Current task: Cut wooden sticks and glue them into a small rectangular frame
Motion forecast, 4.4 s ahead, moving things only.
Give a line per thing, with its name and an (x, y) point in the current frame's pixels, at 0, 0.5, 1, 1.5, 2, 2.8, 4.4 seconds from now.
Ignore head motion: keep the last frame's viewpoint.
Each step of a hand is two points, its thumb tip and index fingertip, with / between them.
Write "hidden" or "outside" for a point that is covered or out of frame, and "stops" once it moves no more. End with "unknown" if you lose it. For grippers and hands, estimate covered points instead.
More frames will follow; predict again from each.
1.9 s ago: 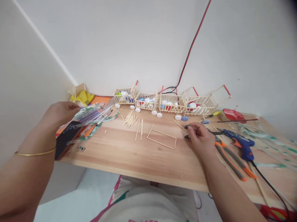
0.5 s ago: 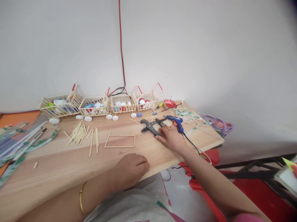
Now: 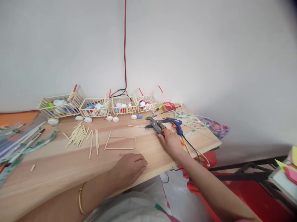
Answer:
blue hot glue gun: (176, 123) (176, 123) (178, 121) (200, 122) (202, 123) (151, 130) (156, 130)
dark grey cutting pliers: (156, 126) (156, 124) (150, 125) stops
left hand: (145, 167)/(147, 169) (143, 165)/(145, 166) (143, 165)/(146, 166) (144, 165)/(146, 166) (145, 165)/(148, 165) (153, 136)/(155, 144) (102, 141)/(105, 136)
right hand: (160, 134)/(161, 133) (160, 126)/(161, 127) (178, 127)/(181, 128) (199, 131)/(195, 128) (198, 143)/(198, 137) unknown

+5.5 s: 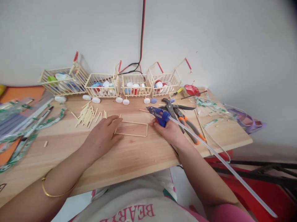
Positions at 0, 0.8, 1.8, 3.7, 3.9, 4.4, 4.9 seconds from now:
blue hot glue gun: (159, 115) (160, 120) (162, 120) hidden (180, 126) (158, 123) (165, 126)
left hand: (121, 133)/(123, 120) (117, 133)/(121, 119) (118, 131)/(120, 116) (151, 130)/(148, 131) (154, 133)/(151, 136) (95, 135)/(91, 142) unknown
right hand: (155, 123)/(155, 120) (156, 128)/(153, 128) (157, 128)/(155, 130) unknown

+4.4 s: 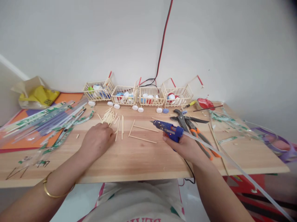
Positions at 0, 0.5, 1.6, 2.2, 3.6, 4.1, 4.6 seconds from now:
blue hot glue gun: (169, 129) (175, 133) (155, 130) (149, 131) (153, 131) (154, 128) (154, 131)
right hand: (165, 137)/(165, 137) (169, 142)/(169, 142) (153, 139)/(148, 134) (147, 139)/(144, 135) (152, 143)/(153, 140) (154, 142)/(152, 138) (153, 144)/(154, 141)

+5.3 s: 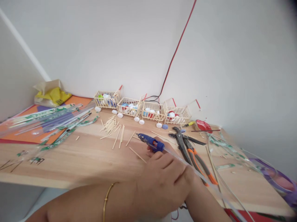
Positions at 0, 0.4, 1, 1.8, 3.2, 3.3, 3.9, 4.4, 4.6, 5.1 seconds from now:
blue hot glue gun: (151, 142) (151, 141) (156, 142) (155, 142) (169, 140) (170, 141) (170, 140) (171, 141) (170, 141) (172, 139)
longer wooden stick: (138, 155) (138, 155) (138, 155) (140, 155) (148, 149) stops
left hand: (185, 179)/(187, 171) (187, 169)/(186, 165) (174, 184)/(176, 178) (148, 168)/(150, 163) (151, 149)/(150, 154) stops

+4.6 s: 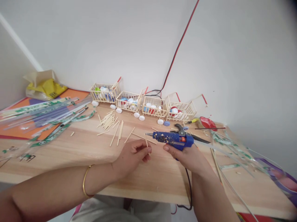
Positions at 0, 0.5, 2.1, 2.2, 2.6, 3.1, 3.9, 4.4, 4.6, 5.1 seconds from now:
blue hot glue gun: (174, 139) (175, 137) (175, 137) (175, 138) (181, 140) (182, 141) (181, 141) (184, 137) (183, 140) (183, 141)
longer wooden stick: (148, 147) (148, 146) (148, 147) (148, 147) (148, 145) (147, 146) (147, 144) (147, 139) stops
left hand: (151, 149)/(151, 154) (151, 149)/(150, 154) (151, 149)/(149, 154) (151, 148)/(149, 154) (150, 148)/(148, 153) (150, 147)/(148, 153) (149, 146)/(145, 153) (148, 143)/(144, 149) stops
right hand: (164, 146)/(164, 147) (166, 148)/(167, 147) (166, 148)/(169, 146) (166, 148)/(169, 146) (169, 148)/(170, 146) (168, 147)/(169, 144) (169, 147)/(168, 144) (173, 147)/(174, 145) (170, 147)/(170, 143) (171, 146)/(169, 140)

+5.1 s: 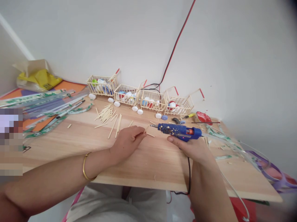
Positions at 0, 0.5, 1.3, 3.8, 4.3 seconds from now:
left hand: (145, 135)/(142, 139) (145, 134)/(143, 140) (144, 133)/(141, 139) (144, 128)/(149, 127) (144, 128)/(149, 126)
right hand: (168, 137)/(166, 132) (167, 135)/(165, 132) (171, 138)/(170, 137) (169, 134)/(173, 142) (166, 134)/(172, 140)

